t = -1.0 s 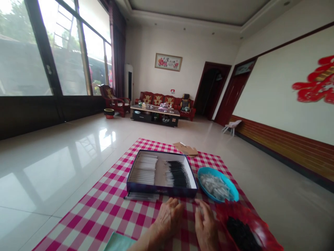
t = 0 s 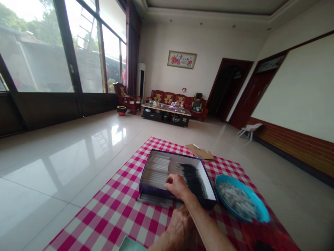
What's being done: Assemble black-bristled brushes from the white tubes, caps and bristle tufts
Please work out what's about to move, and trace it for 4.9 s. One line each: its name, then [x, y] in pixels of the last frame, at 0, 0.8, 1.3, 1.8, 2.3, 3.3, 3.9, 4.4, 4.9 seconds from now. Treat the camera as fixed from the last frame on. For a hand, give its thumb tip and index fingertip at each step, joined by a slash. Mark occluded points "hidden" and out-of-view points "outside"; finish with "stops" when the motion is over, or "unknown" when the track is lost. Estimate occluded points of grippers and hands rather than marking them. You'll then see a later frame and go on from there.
translucent white tube: [164, 183] [179, 181] [175, 178] [178, 180] [189, 206] [185, 213] [190, 224] [193, 227] [192, 226]
thin black insert: hidden hidden [186, 179] [187, 168] [203, 205] hidden hidden hidden hidden
small black end plug: hidden hidden hidden hidden hidden hidden [265, 250] [236, 228] [214, 233]
left hand: [196, 221]/[199, 224] [179, 187]/[182, 180] [173, 183]/[176, 177] [177, 185]/[180, 181] [196, 210]/[200, 204] [198, 215]/[200, 215] [207, 232]/[208, 232] [209, 235]/[215, 234] [208, 235]/[211, 237]
right hand: [168, 185]/[165, 183] [195, 179]/[188, 178] [190, 186]/[185, 187] [195, 173]/[192, 172] [238, 197]/[243, 191] [224, 205]/[218, 201] outside/[261, 250] [241, 234]/[234, 224] [218, 235]/[214, 228]

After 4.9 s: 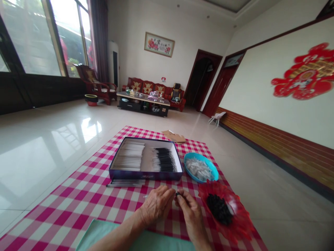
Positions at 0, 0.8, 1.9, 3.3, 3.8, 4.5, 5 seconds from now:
translucent white tube: [160, 195] [159, 195] [161, 195] [162, 196] [165, 194] [162, 180] [164, 186]
left hand: [172, 197]/[175, 198] [172, 197]/[172, 202] [173, 198]/[171, 203] [174, 201]/[170, 206] [174, 198]/[175, 195] [167, 181]/[168, 176] [169, 188]/[173, 182]
right hand: [179, 195]/[178, 191] [178, 198]/[176, 195] [180, 199]/[178, 196] [180, 197]/[176, 203] [182, 196]/[178, 205] [181, 191]/[174, 182] [180, 185]/[177, 185]

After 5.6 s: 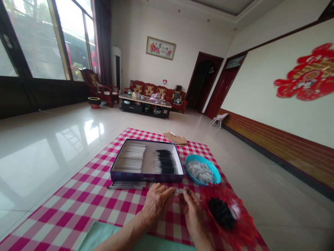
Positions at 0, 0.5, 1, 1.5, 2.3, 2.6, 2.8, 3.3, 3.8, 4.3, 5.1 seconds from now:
translucent white tube: [164, 193] [162, 195] [163, 197] [163, 199] [165, 195] [166, 195] [167, 195] [167, 196] [157, 195] [127, 186] [130, 188]
clear plastic cap: [180, 191] [178, 192] [177, 194] [178, 196] [179, 193] [179, 193] [179, 192] [180, 192] [173, 193] [142, 185] [142, 188]
left hand: [173, 195]/[175, 193] [170, 195]/[173, 195] [170, 195]/[170, 203] [169, 196]/[169, 206] [169, 196]/[168, 206] [170, 196]/[169, 207] [170, 196]/[170, 207] [167, 199]/[170, 207] [160, 198]/[163, 199] [127, 191]/[132, 191] [109, 190]/[115, 181]
right hand: [185, 193]/[184, 189] [182, 195]/[180, 191] [180, 195]/[179, 193] [179, 194]/[178, 192] [180, 194]/[179, 193] [181, 193]/[179, 194] [181, 193]/[179, 194] [181, 193]/[179, 194] [183, 194]/[181, 190] [179, 195]/[177, 192] [145, 197]/[145, 185]

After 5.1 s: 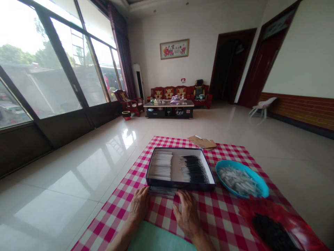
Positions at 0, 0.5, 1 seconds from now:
right hand: [177, 204]/[175, 193] [178, 204]/[177, 193] [201, 189]/[200, 182]

